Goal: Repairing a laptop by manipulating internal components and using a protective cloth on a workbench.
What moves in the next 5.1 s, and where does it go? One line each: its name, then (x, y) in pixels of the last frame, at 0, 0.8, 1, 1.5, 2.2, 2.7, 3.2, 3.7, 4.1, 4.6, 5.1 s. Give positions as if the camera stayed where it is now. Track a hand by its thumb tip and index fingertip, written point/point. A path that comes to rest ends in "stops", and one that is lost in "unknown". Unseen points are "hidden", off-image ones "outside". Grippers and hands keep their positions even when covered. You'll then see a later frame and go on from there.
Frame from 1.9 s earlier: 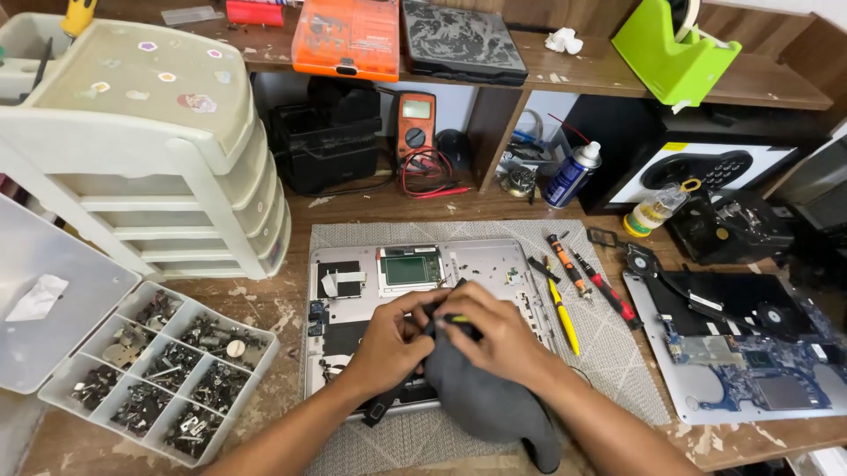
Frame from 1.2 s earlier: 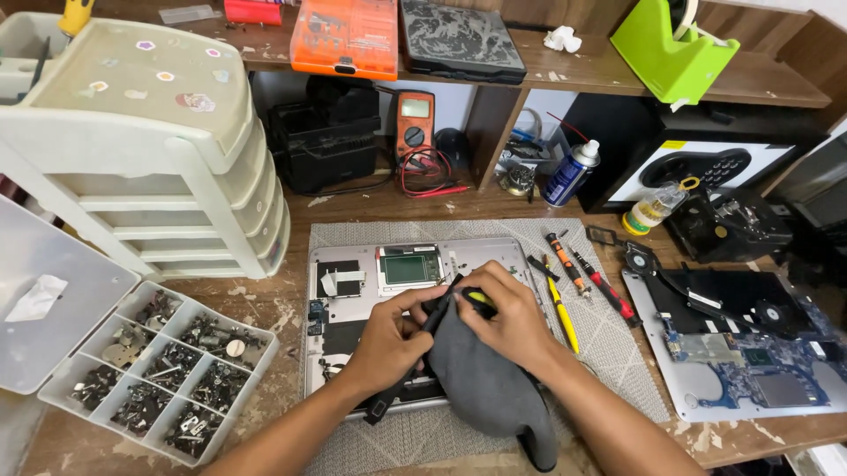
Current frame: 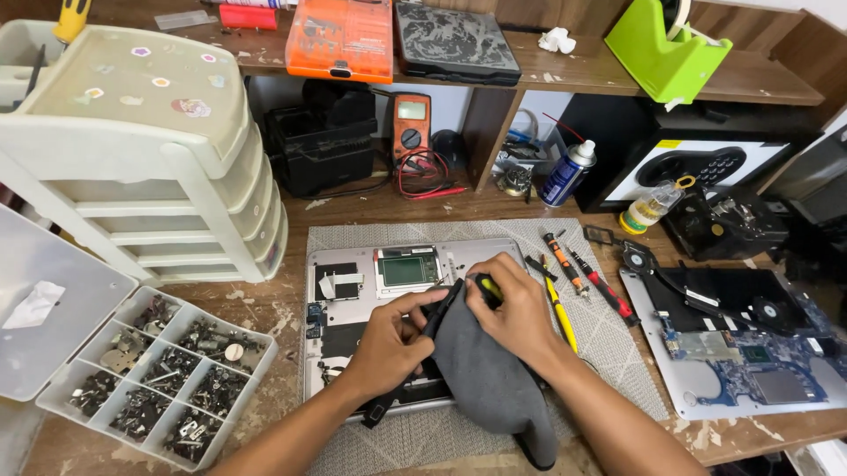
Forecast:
left hand: (430, 344)/(447, 290) (430, 339)/(446, 291) (430, 337)/(445, 290) (428, 333)/(442, 286) (435, 311)/(442, 283) (437, 317)/(445, 291) (445, 332)/(450, 297) (446, 332)/(451, 296) (445, 337)/(450, 298) (441, 329)/(447, 292) (434, 316)/(440, 286)
right hand: (469, 282)/(470, 277) (476, 285)/(473, 286) (471, 287)/(473, 289) (466, 281)/(469, 282) (484, 292)/(481, 294) (465, 287)/(468, 281) (465, 292)/(469, 288) (460, 298)/(467, 295) (461, 302)/(474, 306) (462, 304)/(478, 302) (468, 300)/(476, 294)

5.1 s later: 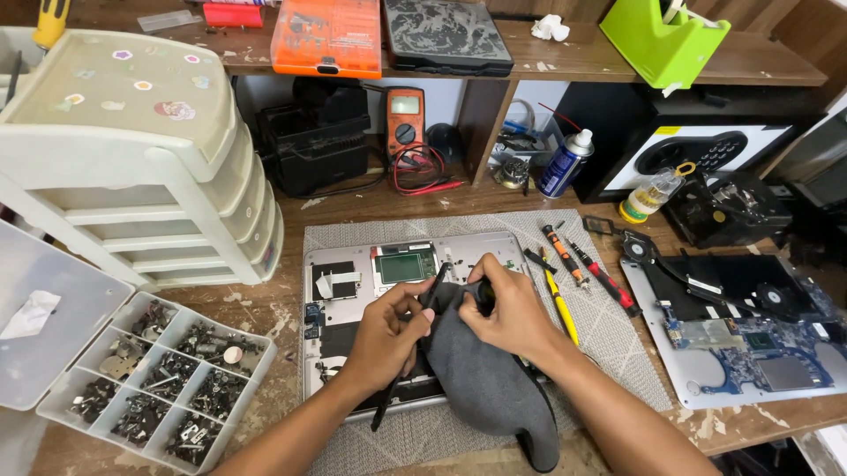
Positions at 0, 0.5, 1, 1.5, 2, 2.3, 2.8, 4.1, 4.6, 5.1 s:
long black plastic laptop part: (409, 346) (410, 351) (407, 359) (413, 362) (410, 364) (412, 362) (408, 358) (423, 344) stops
yellow-green and black screwdriver: (484, 295) (489, 290) (497, 290) (504, 291) (503, 290) (503, 288) (499, 297) (492, 297) stops
left hand: (432, 313)/(437, 282) (434, 322)/(444, 292) (434, 334)/(455, 312) (437, 334)/(458, 321) (436, 335)/(457, 320) (435, 333)/(456, 319) (426, 322)/(441, 302) (441, 323)/(436, 334) stops
right hand: (466, 296)/(473, 290) (461, 285)/(464, 275) (467, 289)/(479, 294) (472, 283)/(491, 294) (470, 287)/(484, 293) (475, 276)/(487, 284) (468, 296)/(478, 289) (457, 291)/(445, 284) (458, 298)/(457, 298) (459, 299)/(455, 299)

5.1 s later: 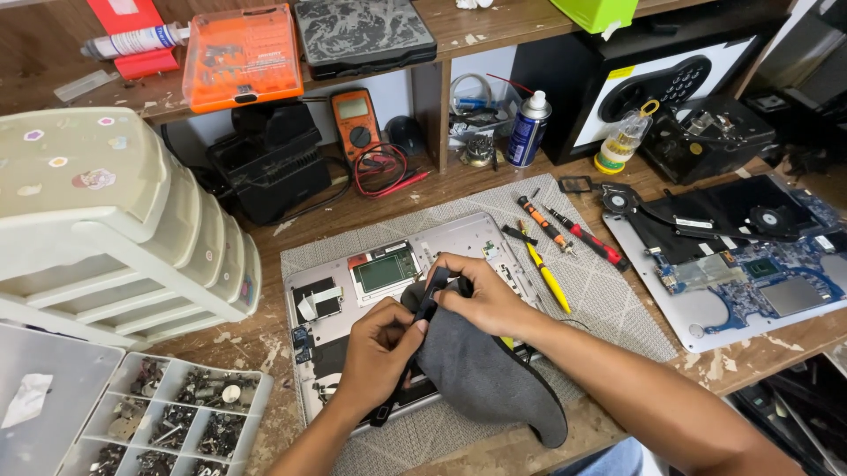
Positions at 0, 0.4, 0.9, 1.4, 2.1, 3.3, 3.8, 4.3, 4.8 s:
right hand: (435, 294)/(431, 294) (437, 290)/(432, 293) (436, 291)/(432, 294) (435, 290)/(430, 289) (437, 292)/(434, 294) (434, 296)/(436, 294) (432, 292)/(424, 271) stops

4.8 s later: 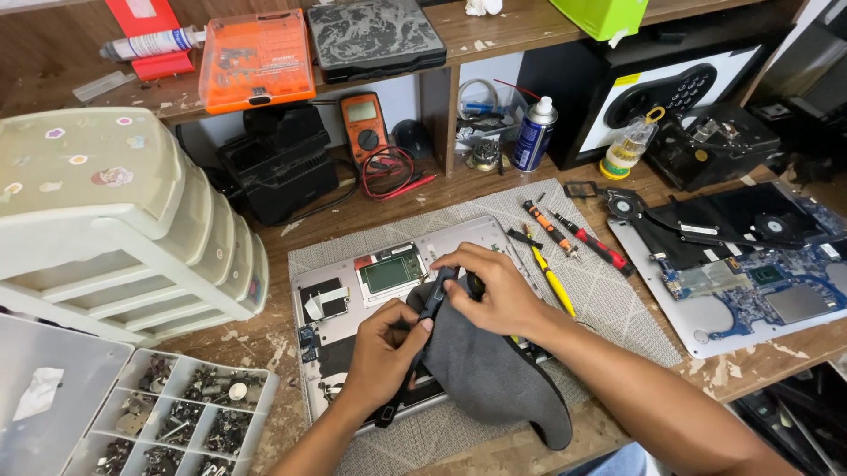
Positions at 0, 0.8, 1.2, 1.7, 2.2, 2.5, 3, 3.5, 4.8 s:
dark gray cloth: (487, 374) (481, 375) (481, 374) (476, 358) stops
long black plastic laptop part: (414, 348) (408, 355) (406, 355) (408, 352) (410, 352) (409, 352) (411, 350) (419, 336) (418, 328)
yellow-green and black screwdriver: (475, 284) (463, 297) (459, 301) (471, 273) (470, 277) (478, 270) (479, 268) hidden hidden
left hand: (430, 323)/(422, 341) (434, 327)/(439, 308) (435, 327)/(438, 304) (432, 328)/(437, 304) (436, 333)/(439, 305) (434, 331)/(440, 307) (433, 329)/(439, 302) (423, 311)/(436, 300) (421, 306)/(432, 296)
right hand: (448, 281)/(430, 267) (438, 298)/(431, 293) (436, 304)/(432, 299) (449, 267)/(449, 266) (448, 273)/(444, 271) (455, 265)/(457, 267) (451, 271)/(443, 274) (455, 270)/(444, 267) (453, 269)/(468, 260)

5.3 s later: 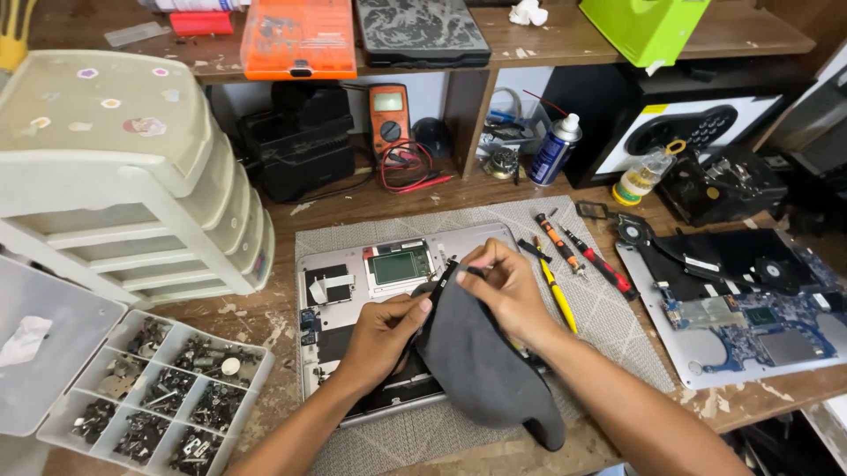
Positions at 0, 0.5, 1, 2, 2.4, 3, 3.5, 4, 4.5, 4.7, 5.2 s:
dark gray cloth: (482, 362) (481, 369) (476, 380) (479, 388) (476, 394) (468, 410) (455, 420) (455, 427) (457, 424) (456, 423) (463, 394)
long black plastic laptop part: (421, 324) (421, 321) (418, 323) (419, 314) (421, 312) (410, 314) (399, 304) (365, 303) (358, 305) (376, 305) (418, 333)
left hand: (428, 303)/(438, 293) (426, 301)/(436, 292) (429, 301)/(438, 298) (422, 302)/(437, 313) (427, 295)/(439, 290) (414, 291)/(425, 282) (390, 282)/(411, 273) (347, 279)/(378, 301) (335, 279)/(363, 301) (358, 286)/(387, 312) (424, 316)/(445, 343)
right hand: (458, 275)/(473, 270) (452, 293)/(466, 286) (439, 307)/(456, 299) (431, 308)/(452, 308) (431, 318)/(444, 311) (407, 349)/(420, 342) (396, 375)/(405, 363) (388, 394)/(403, 386) (389, 388)/(408, 381) (396, 378)/(409, 372) (439, 307)/(458, 317)

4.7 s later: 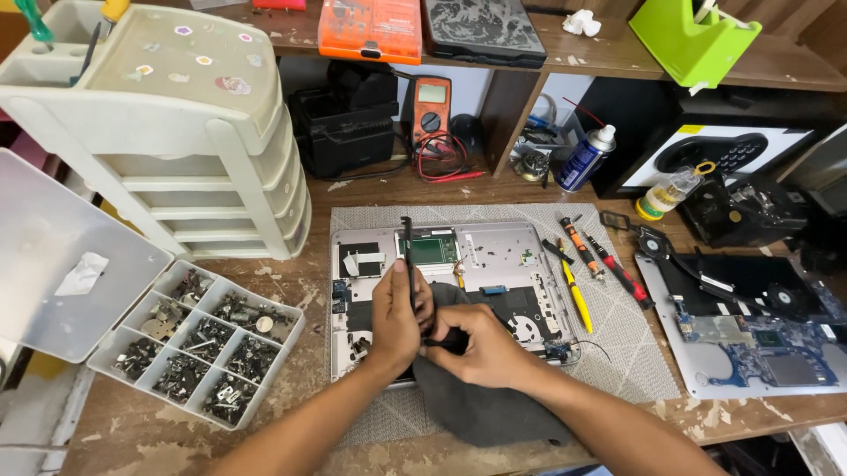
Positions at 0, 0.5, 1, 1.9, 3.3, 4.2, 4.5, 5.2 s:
dark gray cloth: (479, 401) (491, 373) (506, 355) (504, 376) (497, 400) (485, 393) stops
long black plastic laptop part: (412, 283) (450, 313) (438, 318) (431, 308) (398, 289) (430, 295) (436, 296) (440, 300)
left hand: (397, 263)/(420, 291) (459, 297)/(473, 326) (438, 278)/(454, 306) (430, 267)/(456, 300) (370, 257)/(396, 270) (418, 268)/(439, 296) (427, 274)/(445, 300) (437, 279)/(444, 306)
right hand: (424, 353)/(438, 349) (474, 290)/(492, 301) (492, 268)/(507, 276) (471, 299)/(487, 300) (436, 369)/(442, 357) (434, 318)/(445, 315) (444, 309)/(457, 309) (449, 302)/(465, 304)

